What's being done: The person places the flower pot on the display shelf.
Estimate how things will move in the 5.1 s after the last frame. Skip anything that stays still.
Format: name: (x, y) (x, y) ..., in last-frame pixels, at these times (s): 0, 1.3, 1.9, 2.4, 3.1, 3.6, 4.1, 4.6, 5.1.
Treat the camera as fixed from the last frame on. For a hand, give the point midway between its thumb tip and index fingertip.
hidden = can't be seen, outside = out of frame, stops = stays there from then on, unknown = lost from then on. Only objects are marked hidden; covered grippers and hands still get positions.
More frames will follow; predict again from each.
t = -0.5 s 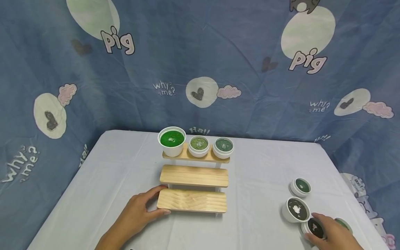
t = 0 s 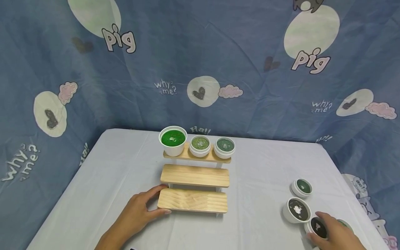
small round white pot with black filling: (317, 228) (297, 204) (249, 194) (203, 181) (172, 174) (170, 172) stops
right hand: (304, 227) (282, 202) (238, 193) (192, 180) (165, 172) (163, 171) (163, 171) (172, 174) (190, 183)

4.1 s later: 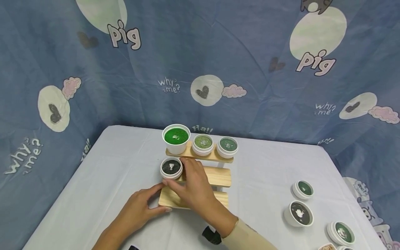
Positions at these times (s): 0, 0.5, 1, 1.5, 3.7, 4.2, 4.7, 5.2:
square white pot with pebbles: (327, 247) (327, 247) (327, 247) (327, 247) hidden hidden hidden (282, 210)
right hand: (165, 169) (174, 172) (192, 182) (236, 191) unknown

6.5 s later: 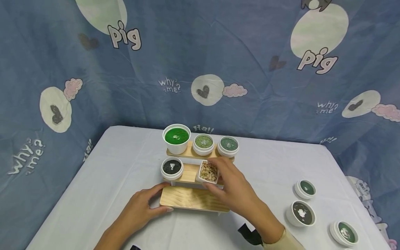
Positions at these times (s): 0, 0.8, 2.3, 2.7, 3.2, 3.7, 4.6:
square white pot with pebbles: (208, 173) (199, 171) stops
right hand: (200, 171) (194, 169) (202, 172) (209, 177) (240, 187) (281, 198) (291, 207)

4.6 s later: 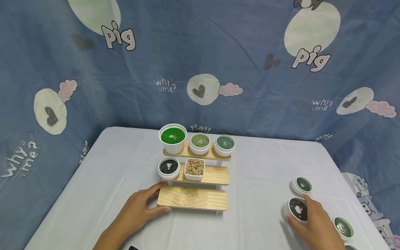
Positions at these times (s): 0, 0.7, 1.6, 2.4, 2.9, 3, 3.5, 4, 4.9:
tapered white pot with dark, white-spotted filling: (298, 210) (298, 210) (281, 198) (251, 181) (232, 173) (230, 173) (225, 172) stops
right hand: (287, 204) (290, 206) (273, 196) (243, 179) (225, 172) (223, 171) (220, 170) (224, 174) (272, 205)

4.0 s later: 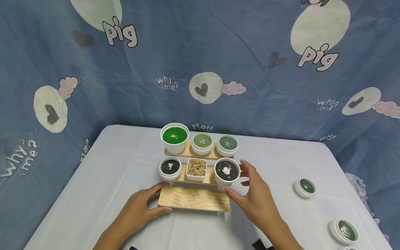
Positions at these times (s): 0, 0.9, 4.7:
round white pot with green filling and brown center: (350, 249) (350, 249) (325, 241)
right hand: (226, 174) (275, 207) (311, 239)

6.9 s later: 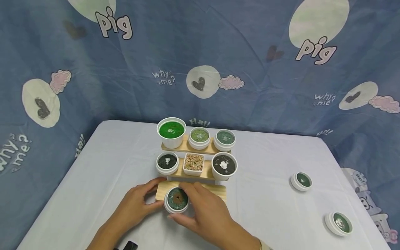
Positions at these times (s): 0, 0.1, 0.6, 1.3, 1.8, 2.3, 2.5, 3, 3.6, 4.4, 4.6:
round white pot with green filling and brown center: (177, 200) (174, 198) (167, 191) stops
right hand: (169, 200) (166, 198) (161, 190) (162, 189) (162, 191) (173, 199) (176, 207) (209, 220) (261, 207) (302, 190) (301, 190)

